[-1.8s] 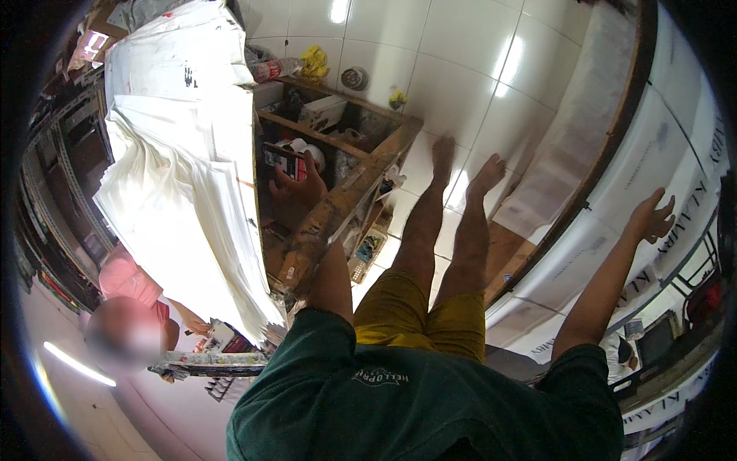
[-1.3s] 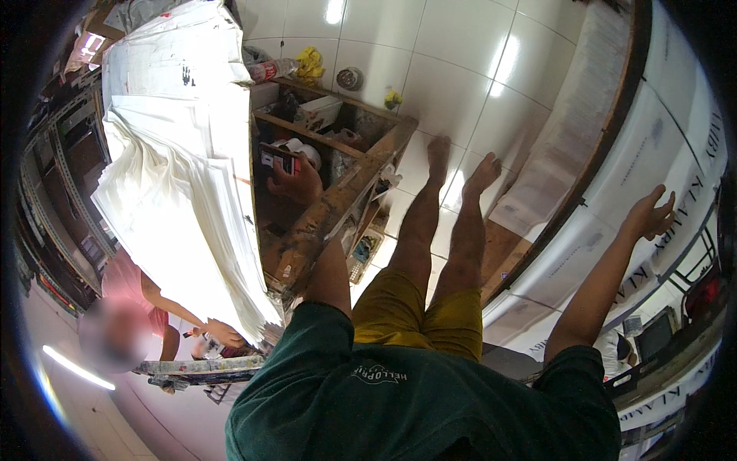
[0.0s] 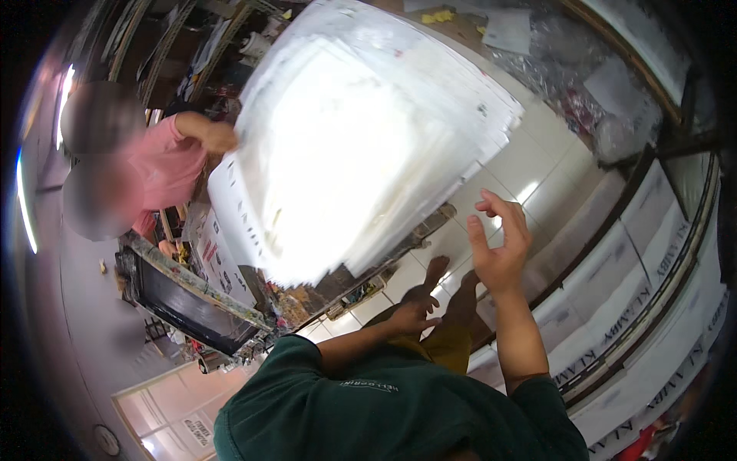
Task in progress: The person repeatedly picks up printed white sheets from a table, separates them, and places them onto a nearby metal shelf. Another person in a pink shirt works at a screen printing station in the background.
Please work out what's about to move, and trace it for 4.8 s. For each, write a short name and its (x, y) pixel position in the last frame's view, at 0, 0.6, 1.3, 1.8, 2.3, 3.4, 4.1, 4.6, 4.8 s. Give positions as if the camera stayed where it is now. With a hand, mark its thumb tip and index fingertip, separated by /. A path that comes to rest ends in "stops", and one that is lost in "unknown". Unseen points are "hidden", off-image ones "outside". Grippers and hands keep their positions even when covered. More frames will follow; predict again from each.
white KLAMBY printed sheet: (234, 207) (224, 212) (421, 280) (512, 320) (547, 345) (537, 343) stops
left hand: (442, 320)/(438, 304) (392, 335)/(392, 314) (397, 335)/(398, 318) (389, 327)/(388, 308) (383, 328)/(383, 308) (384, 327)/(384, 307) (418, 328)/(425, 311) (465, 352)/(486, 325) (465, 336)/(487, 303)
right hand: (473, 216)/(485, 191) (276, 217)/(275, 202) (504, 337)/(516, 322) (541, 391)/(553, 388) (557, 399)/(567, 395) (531, 350)/(545, 356) (441, 363)/(451, 359) (510, 327)/(528, 319) (511, 321)/(526, 312)

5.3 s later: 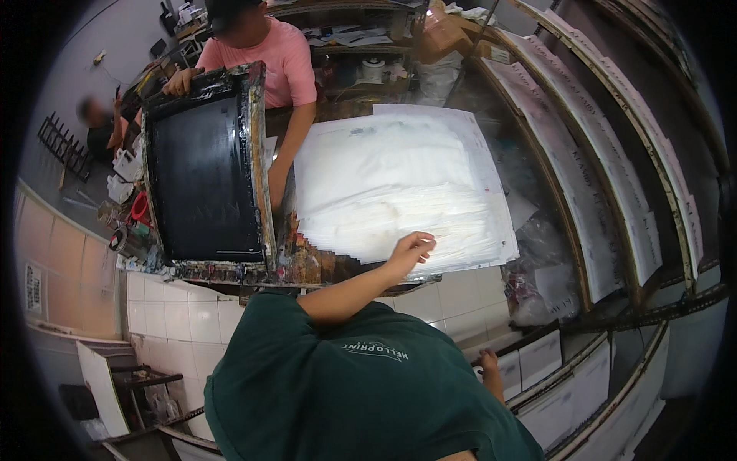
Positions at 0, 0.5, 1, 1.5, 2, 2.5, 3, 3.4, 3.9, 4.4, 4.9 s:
white KLAMBY printed sheet: hidden (277, 167) (331, 159) (493, 241) (467, 339) (371, 413) (369, 428) (371, 428) (401, 408) (417, 397) (417, 397)
left hand: (432, 245)/(433, 240) (345, 203)/(354, 206) (353, 175)/(360, 178) (456, 296)/(466, 307) (312, 339)/(321, 325) (303, 344)/(315, 323) (306, 346)/(316, 324) (302, 347)/(313, 326) (310, 346)/(320, 325) (321, 342)/(331, 325) (470, 351)/(475, 345)
right hand: (481, 352)/(485, 352) (486, 349)/(491, 347) (479, 339)/(484, 333) (497, 279)/(499, 273) (418, 399)/(424, 398) (351, 460)/outside outside outside (359, 432)/(367, 439) (358, 422)/(368, 432) (448, 370)/(452, 369)

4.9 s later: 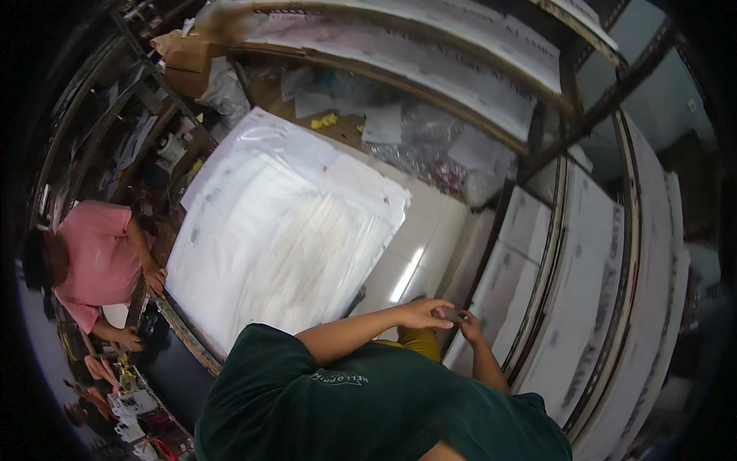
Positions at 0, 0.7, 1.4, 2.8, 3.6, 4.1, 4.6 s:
white KLAMBY printed sheet: hidden hidden (159, 310) (238, 72) (255, 29) (239, 51) (235, 77)
left hand: (448, 326)/(450, 307) (389, 146)/(381, 147) (239, 186)/(239, 191) (246, 66)/(256, 64) (250, 113)/(253, 124) (241, 120)/(237, 133) (250, 127)/(242, 137)
right hand: (456, 320)/(459, 314) (489, 157)/(487, 153) (393, 93)/(390, 95) (242, 62)/(244, 66) (264, 48)/(260, 45) (250, 62)/(247, 55) (230, 86)/(231, 87)

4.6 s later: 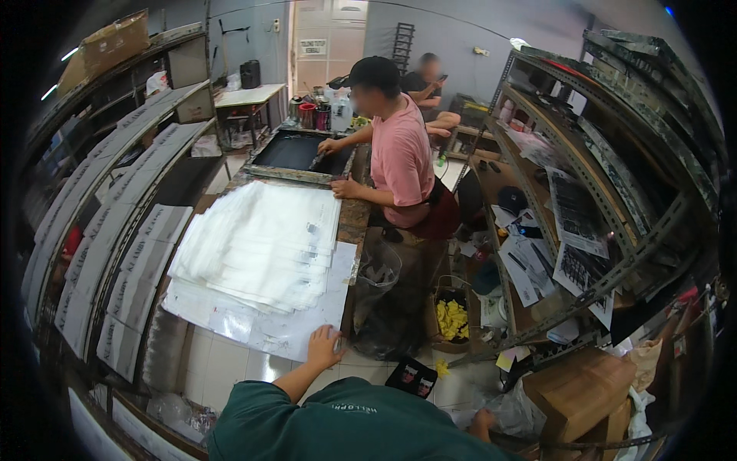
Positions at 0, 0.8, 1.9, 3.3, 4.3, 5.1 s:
white KLAMBY printed sheet: (465, 414) (476, 401) (469, 405) hidden hidden hidden
white KLAMBY printed sheet: hidden hidden (301, 155) (404, 273) (450, 311) (453, 326)
right hand: (484, 409)/(483, 411) (488, 401)/(486, 402) (485, 401)/(487, 394) unknown

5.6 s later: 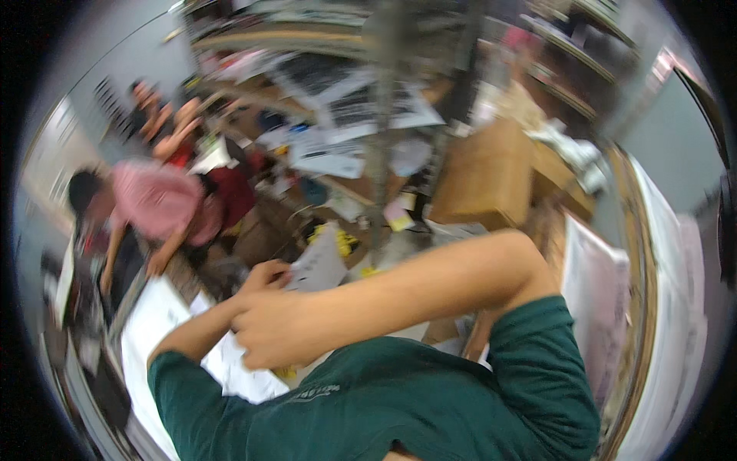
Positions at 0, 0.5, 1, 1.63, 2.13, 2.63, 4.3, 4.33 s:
white KLAMBY printed sheet: (317, 263) (339, 298) (326, 302) (357, 262) (360, 272) (362, 223) (660, 343) (660, 343)
white KLAMBY printed sheet: hidden hidden (108, 314) (108, 314) (108, 314) (151, 339) (239, 293) (239, 295)
left hand: (295, 284)/(295, 278) (323, 299)/(324, 295) (267, 319)/(250, 305) (219, 345)/(216, 343) (168, 346)/(180, 339) (190, 342)/(190, 342) (242, 253)/(237, 247) (244, 253)/(240, 245)
right hand: (279, 345)/(263, 342) (356, 288)/(355, 279) (348, 263)/(340, 258) (363, 240)/(353, 239) (382, 253)/(363, 243) (406, 173)/(370, 154) unknown

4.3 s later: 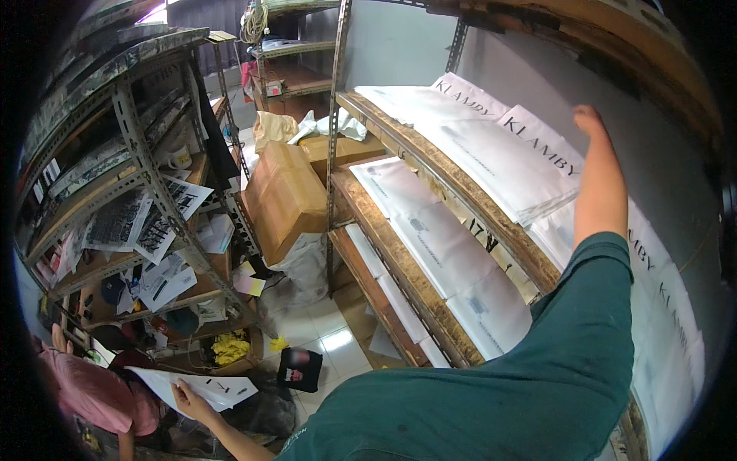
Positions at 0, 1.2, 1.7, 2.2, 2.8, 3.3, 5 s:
white KLAMBY printed sheet: (196, 391) outside (347, 427) (319, 437) (337, 460) (380, 421) (622, 278)
left hand: (181, 377)/(175, 377) (318, 453)/(306, 441) outside outside outside outside outside
right hand: (583, 117)/(579, 109) (319, 416)/(309, 416) (346, 375)/(336, 373) (327, 394)/(318, 394) (359, 424)/(335, 424) (535, 255)/(488, 222) (295, 187)/(276, 154)

